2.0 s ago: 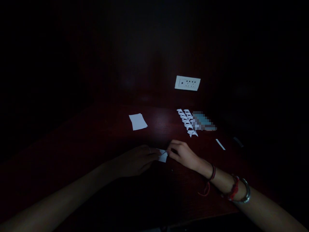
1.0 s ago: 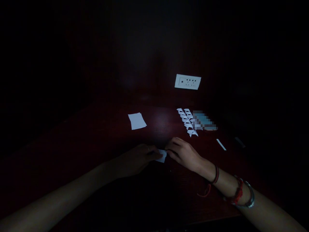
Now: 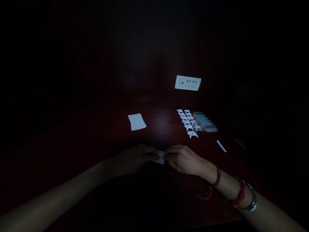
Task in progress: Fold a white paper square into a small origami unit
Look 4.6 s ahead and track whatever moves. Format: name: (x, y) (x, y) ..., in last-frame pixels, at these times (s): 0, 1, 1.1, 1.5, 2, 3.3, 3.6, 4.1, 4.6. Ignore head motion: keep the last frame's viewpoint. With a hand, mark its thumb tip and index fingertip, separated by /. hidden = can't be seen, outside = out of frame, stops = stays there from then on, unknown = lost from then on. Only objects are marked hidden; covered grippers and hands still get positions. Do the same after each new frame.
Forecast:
right hand: (169, 161)/(164, 162) (163, 151)/(158, 146) (162, 151)/(157, 147) (165, 155)/(162, 156) (167, 159)/(162, 161) (169, 155)/(162, 152) (168, 161)/(162, 158) (167, 158)/(164, 158) (167, 153)/(169, 155)

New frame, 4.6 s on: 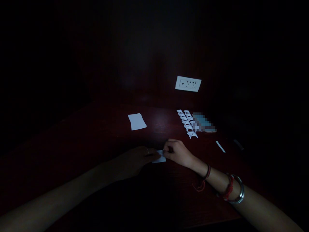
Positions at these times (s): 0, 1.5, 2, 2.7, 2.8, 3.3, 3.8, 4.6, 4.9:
right hand: (166, 152)/(167, 154) (169, 148)/(163, 146) (164, 153)/(159, 145) (166, 157)/(163, 160) (167, 158)/(163, 161) (167, 160)/(163, 163) (168, 159)/(163, 162) (169, 159)/(162, 160) (168, 158)/(164, 160)

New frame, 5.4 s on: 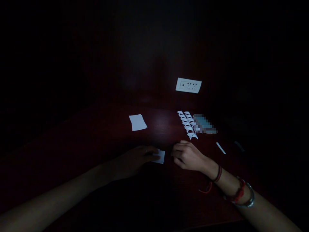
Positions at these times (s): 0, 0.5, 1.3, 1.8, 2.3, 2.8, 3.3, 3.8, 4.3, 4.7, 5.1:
small folded white paper: (159, 157) (159, 160) (159, 160) (159, 161) (159, 161) (158, 162) (158, 161) (158, 161) (155, 162) (161, 162) (160, 160)
left hand: (144, 163)/(162, 160) (150, 161)/(162, 164) (145, 163)/(164, 163) (144, 162)/(164, 160) (142, 163)/(164, 162) (140, 162)/(163, 163) (142, 162)/(162, 159) (143, 162)/(163, 161) (140, 160)/(158, 162) (146, 162)/(164, 163) (143, 166)/(163, 166)
right hand: (174, 157)/(171, 157) (165, 157)/(162, 152) (167, 157)/(165, 160) (169, 160)/(164, 161) (168, 159)/(164, 160) (171, 159)/(163, 160) (171, 162)/(160, 162) (171, 162)/(163, 162) (175, 157)/(171, 156) (169, 159)/(164, 157) (168, 160)/(165, 160)

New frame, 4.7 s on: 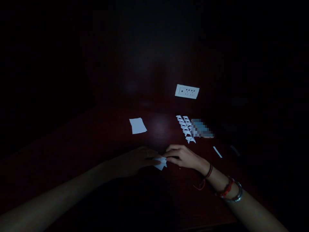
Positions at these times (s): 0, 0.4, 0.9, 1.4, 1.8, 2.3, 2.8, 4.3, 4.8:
left hand: (147, 163)/(163, 163) (144, 166)/(162, 166) (138, 163)/(160, 161) (143, 163)/(160, 163) (143, 164)/(160, 163) (142, 164)/(162, 161) (142, 163)/(163, 161) stops
right hand: (168, 160)/(163, 158) (167, 161)/(164, 161) (167, 164)/(161, 164) (168, 166)/(164, 168) (167, 162)/(163, 161) (168, 155)/(167, 158) (167, 156)/(167, 157) (169, 160)/(161, 160) (169, 162)/(162, 162)

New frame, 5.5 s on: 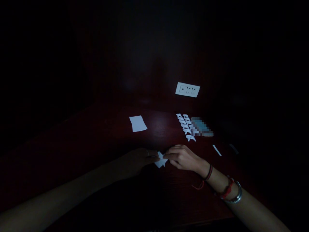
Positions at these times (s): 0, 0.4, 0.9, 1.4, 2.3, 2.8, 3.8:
small folded white paper: (161, 160) (160, 161) (160, 162) (159, 158) (160, 154) (160, 154) (162, 154)
left hand: (146, 163)/(161, 160) (144, 163)/(161, 163) (147, 163)/(162, 162) (147, 161)/(160, 157) (151, 163)/(160, 158) (154, 167)/(164, 160) (155, 164)/(166, 159)
right hand: (170, 160)/(163, 159) (176, 154)/(171, 154) (169, 162)/(161, 161) (173, 155)/(166, 153) (170, 160)/(165, 157) (167, 160)/(164, 159) (168, 154)/(169, 154)

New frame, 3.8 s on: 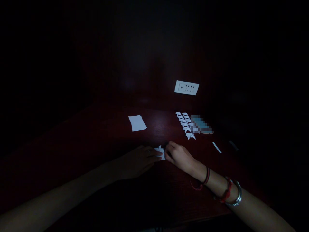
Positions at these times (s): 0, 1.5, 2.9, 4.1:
right hand: (166, 153)/(167, 154) (165, 160)/(163, 156) (168, 155)/(164, 156) (164, 162)/(162, 162)

